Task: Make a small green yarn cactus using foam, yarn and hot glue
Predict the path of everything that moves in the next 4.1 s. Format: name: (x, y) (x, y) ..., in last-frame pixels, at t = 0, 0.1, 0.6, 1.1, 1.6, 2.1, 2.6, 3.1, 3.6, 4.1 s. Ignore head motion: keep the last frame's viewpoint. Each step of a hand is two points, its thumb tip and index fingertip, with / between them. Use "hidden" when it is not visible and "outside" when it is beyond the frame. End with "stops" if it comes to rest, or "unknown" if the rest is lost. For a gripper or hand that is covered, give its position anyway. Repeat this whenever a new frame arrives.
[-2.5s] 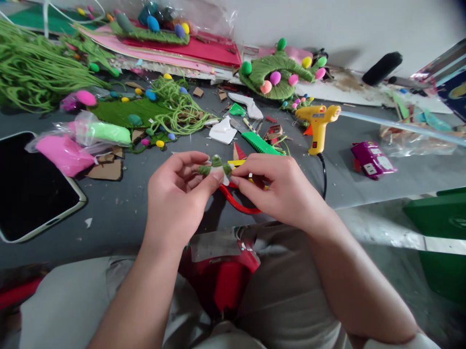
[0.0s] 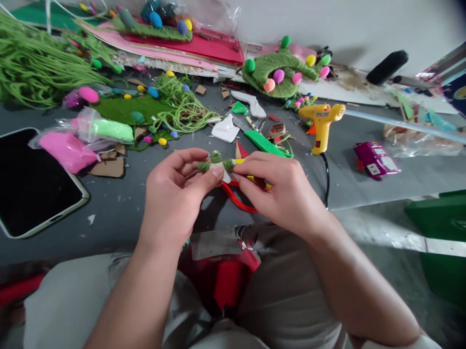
green yarn-wrapped white foam piece: (217, 166) (218, 167) (227, 179) (218, 166) (226, 176) (217, 164) (225, 177) (213, 161) (225, 176) (215, 165)
left hand: (225, 170)/(209, 156) (226, 172)/(210, 158) (234, 185)/(223, 172) (226, 170)/(208, 157) (235, 182)/(221, 167) (225, 169)/(207, 155) (231, 184)/(221, 162) (220, 165)/(206, 151) (234, 184)/(223, 161) (226, 170)/(213, 154)
right hand: (241, 178)/(231, 185) (242, 177)/(232, 187) (247, 179)/(243, 190) (243, 176)/(235, 184) (245, 175)/(242, 184) (241, 175)/(228, 180) (245, 173)/(240, 180) (239, 175)/(229, 178) (244, 169)/(234, 175) (238, 177)/(232, 183)

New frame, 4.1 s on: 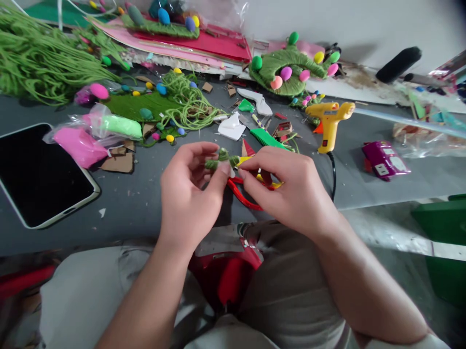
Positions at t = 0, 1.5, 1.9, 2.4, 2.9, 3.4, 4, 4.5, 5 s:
green yarn-wrapped white foam piece: (223, 161) (221, 156) (230, 165) (230, 171) (221, 155) (234, 171) (233, 172) (222, 156) (236, 171)
left hand: (233, 167)/(220, 151) (231, 159)/(213, 149) (237, 169)/(222, 155) (238, 177)/(228, 164) (231, 159)/(213, 146) (242, 174)/(228, 157) (242, 178)/(232, 162) (231, 162)/(214, 147) (241, 178)/(232, 157)
right hand: (246, 174)/(239, 180) (244, 170)/(236, 175) (249, 170)/(236, 174) (246, 173)/(243, 178) (246, 173)/(234, 174) (252, 167)/(238, 170) (250, 176)/(247, 180) (246, 171)/(241, 177) (251, 175)/(246, 176)

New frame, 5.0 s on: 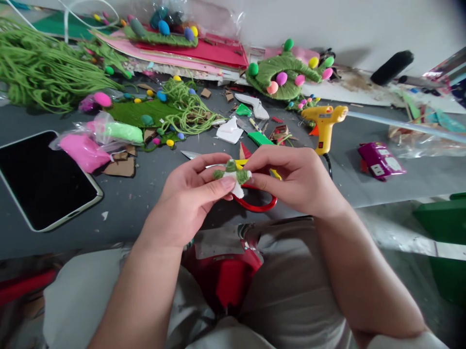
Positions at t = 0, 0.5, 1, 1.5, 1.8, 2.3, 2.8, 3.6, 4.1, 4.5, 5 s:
green yarn-wrapped white foam piece: (232, 174) (237, 185) (237, 181) (234, 176) (231, 172) (226, 164) (225, 165) (213, 158) stops
yellow hot glue gun: (325, 119) (325, 119) (325, 119) (325, 119) (325, 119) (325, 119) (324, 117) (299, 176) (289, 177) stops
left hand: (237, 180)/(229, 161) (244, 193)/(239, 174) (246, 188)/(241, 172) (239, 182)/(234, 163) (244, 178)/(233, 162) (235, 172)/(222, 154) (237, 167)/(221, 156) (221, 160)/(207, 147) stops
right hand: (247, 178)/(242, 179) (254, 182)/(253, 188) (254, 176)/(250, 179) (253, 174)/(249, 178) (253, 171)/(247, 175) (267, 172)/(272, 181) (307, 132)/(317, 137) (270, 191)/(259, 176) (263, 193)/(250, 174) (262, 193)/(249, 175) (262, 193)/(248, 179)

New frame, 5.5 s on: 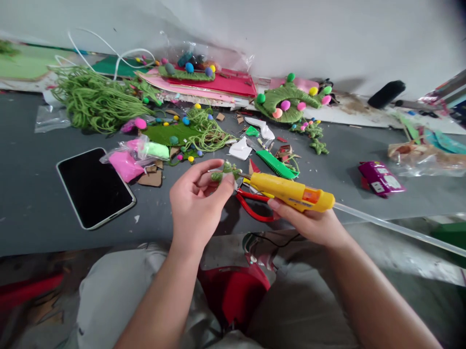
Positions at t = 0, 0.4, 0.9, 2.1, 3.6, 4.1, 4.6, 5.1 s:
green yarn-wrapped white foam piece: (227, 173) (229, 171) (237, 175) (245, 174) (244, 174) (254, 187) (255, 187) (248, 176)
yellow hot glue gun: (291, 192) (336, 151) hidden (333, 149) stops
left hand: (235, 175)/(223, 163) (236, 176)/(223, 163) (246, 179)/(235, 166) (251, 184)/(247, 161) (251, 184)/(245, 163) (259, 197)/(255, 173) (259, 196)/(255, 173) (254, 184)/(246, 167)
right hand: (269, 205)/(259, 190) (315, 154)/(316, 157) unknown

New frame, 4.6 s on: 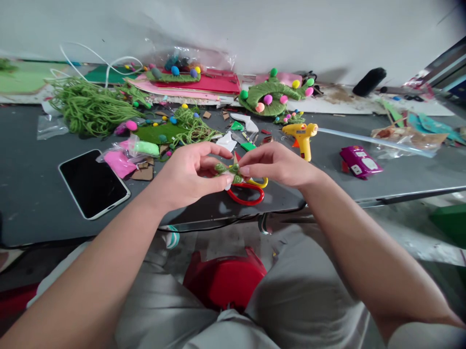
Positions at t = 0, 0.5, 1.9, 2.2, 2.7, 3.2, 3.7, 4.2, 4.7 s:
green yarn-wrapped white foam piece: (230, 172) (223, 163) (214, 156) (213, 156) (214, 157) (217, 160) (220, 162) (222, 164) (222, 165)
left hand: (233, 179)/(231, 160) (229, 169)/(223, 156) (224, 161)/(214, 150) (221, 161)/(213, 152) (223, 163)/(213, 152) (224, 165)/(214, 152) (226, 169)/(218, 154) (228, 171)/(222, 156) (227, 172)/(221, 159)
right hand: (240, 173)/(235, 174) (234, 166)/(235, 165) (240, 175)/(219, 161) (238, 176)/(218, 161) (239, 175)/(220, 160) (237, 168)/(223, 157) (233, 164)/(226, 162) (228, 164)/(231, 167) (234, 164)/(236, 170)

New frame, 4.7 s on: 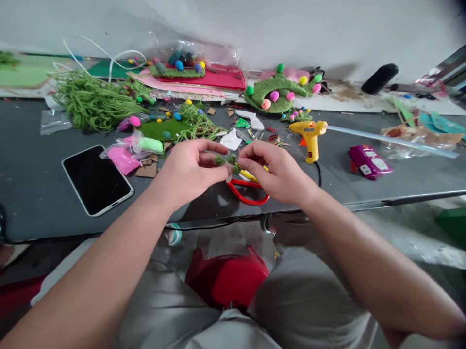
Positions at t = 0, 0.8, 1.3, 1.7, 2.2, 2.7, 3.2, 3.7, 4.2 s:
green yarn-wrapped white foam piece: (229, 163) (225, 158) (225, 159) (223, 159) stops
left hand: (233, 170)/(227, 156) (232, 166)/(225, 153) (232, 166)/(225, 154) (232, 164)/(224, 152) (231, 164)/(223, 152) (232, 163)/(223, 152) stops
right hand: (241, 161)/(243, 168) (247, 167)/(233, 162) (247, 168)/(234, 166) (247, 172)/(232, 167) (248, 171)/(231, 164) (248, 170)/(231, 159) (248, 172)/(230, 161) (248, 173)/(230, 157) (247, 172)/(236, 166)

